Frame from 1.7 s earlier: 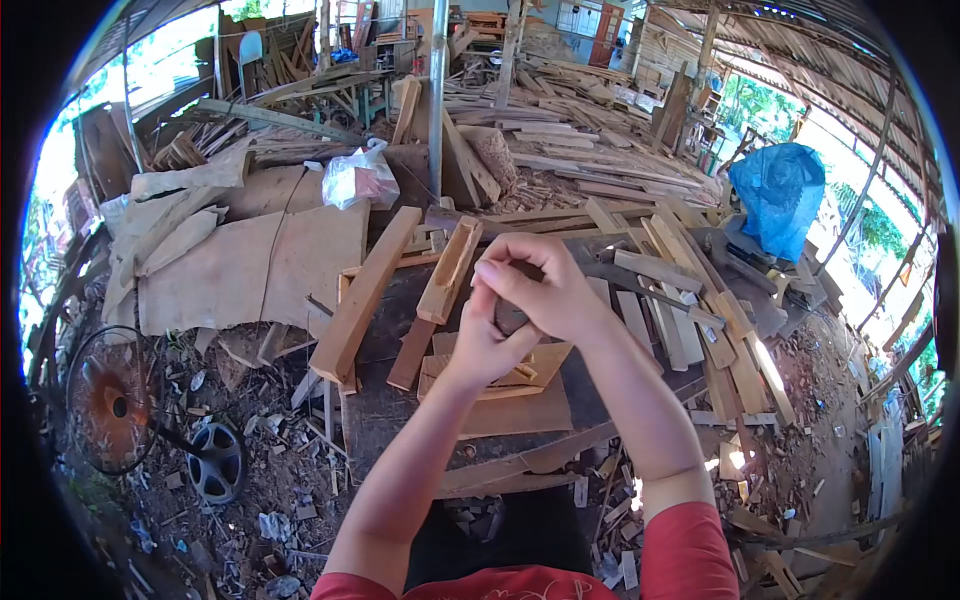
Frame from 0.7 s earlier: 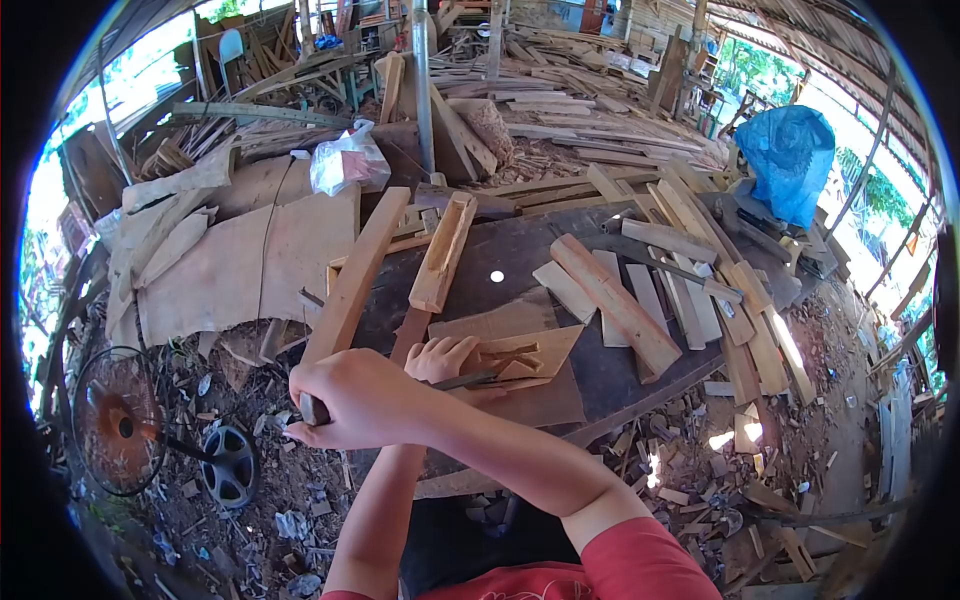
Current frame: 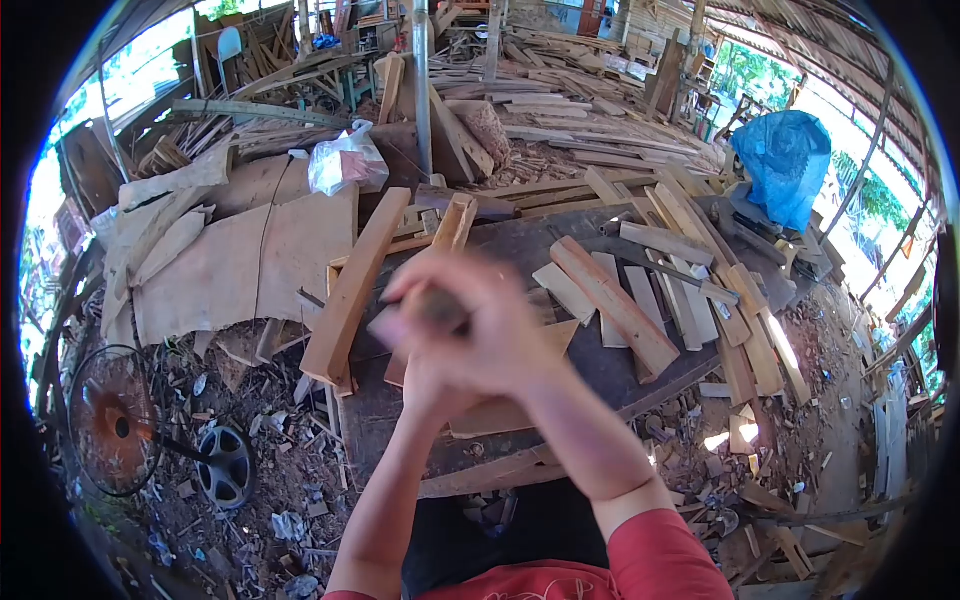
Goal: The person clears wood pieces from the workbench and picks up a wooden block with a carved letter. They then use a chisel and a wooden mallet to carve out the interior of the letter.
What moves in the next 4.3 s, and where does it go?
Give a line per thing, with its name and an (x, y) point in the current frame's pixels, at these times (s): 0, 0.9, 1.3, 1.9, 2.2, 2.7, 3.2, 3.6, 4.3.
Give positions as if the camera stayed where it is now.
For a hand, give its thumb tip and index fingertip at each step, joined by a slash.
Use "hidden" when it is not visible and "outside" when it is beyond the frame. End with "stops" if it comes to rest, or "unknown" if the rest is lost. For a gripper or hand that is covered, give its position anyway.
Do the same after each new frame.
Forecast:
wooden-handled chisel: (437, 318) (534, 302) (524, 307) (517, 285) (530, 289) (554, 277) (557, 278) (552, 273) (564, 291)
flat reddish wooden mallet stick: (614, 304) (614, 304) (614, 304) (614, 304) (614, 304) (614, 304) (615, 302) (771, 198) (679, 230)
wooden block with carved letter: (502, 357) (500, 359) (490, 350) (478, 339) (482, 343) (465, 358) stops
left hand: (501, 386)/(473, 343) (504, 390)/(472, 345) (503, 382)/(467, 338) (499, 366)/(451, 332) (517, 369)/(474, 307) (582, 275)/(553, 264) (582, 273)/(554, 270) (577, 275)/(548, 264) (584, 287)/(557, 276)
right hand: (390, 324)/(406, 304) (578, 200)/(529, 210) (564, 216)/(540, 250) (569, 185)/(550, 224) (571, 199)/(537, 234) (580, 224)/(549, 201) (620, 333)/(643, 303) (722, 241)/(728, 232) (726, 321)/(739, 248)

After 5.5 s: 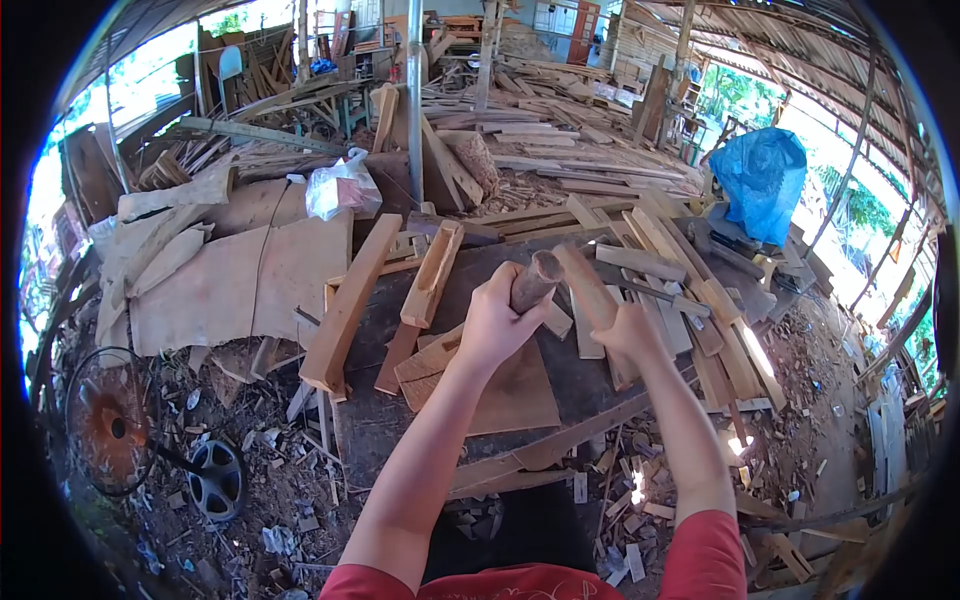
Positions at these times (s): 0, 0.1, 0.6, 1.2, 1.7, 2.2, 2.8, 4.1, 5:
wooden-handled chisel: (525, 294) (520, 291) (525, 295) (510, 318) (505, 325) (529, 346) (469, 285) (526, 266) (533, 274)
flat reddish wooden mallet stick: (595, 307) (582, 312) (548, 299) (548, 299) (548, 299) (548, 299) (548, 299) (576, 319) (584, 248)
wooden block with carved letter: (447, 361) (447, 361) (447, 361) (466, 339) (464, 337) (465, 334) (457, 341) (443, 358) (443, 358)
left hand: (546, 292)/(527, 286) (545, 290)/(524, 285) (543, 299)/(523, 284) (486, 371)/(458, 309) (481, 362)/(463, 313) (477, 360)/(458, 314) (477, 362)/(462, 316) (552, 266)/(533, 258) (555, 274)/(540, 261)
right hand: (596, 336)/(618, 318) (583, 342)/(605, 326) (586, 246)/(573, 232) (536, 267)/(528, 281) (556, 291)/(555, 299) (614, 325)/(607, 333) (470, 213)/(478, 235) (569, 326)/(594, 315) (634, 312)/(647, 258)

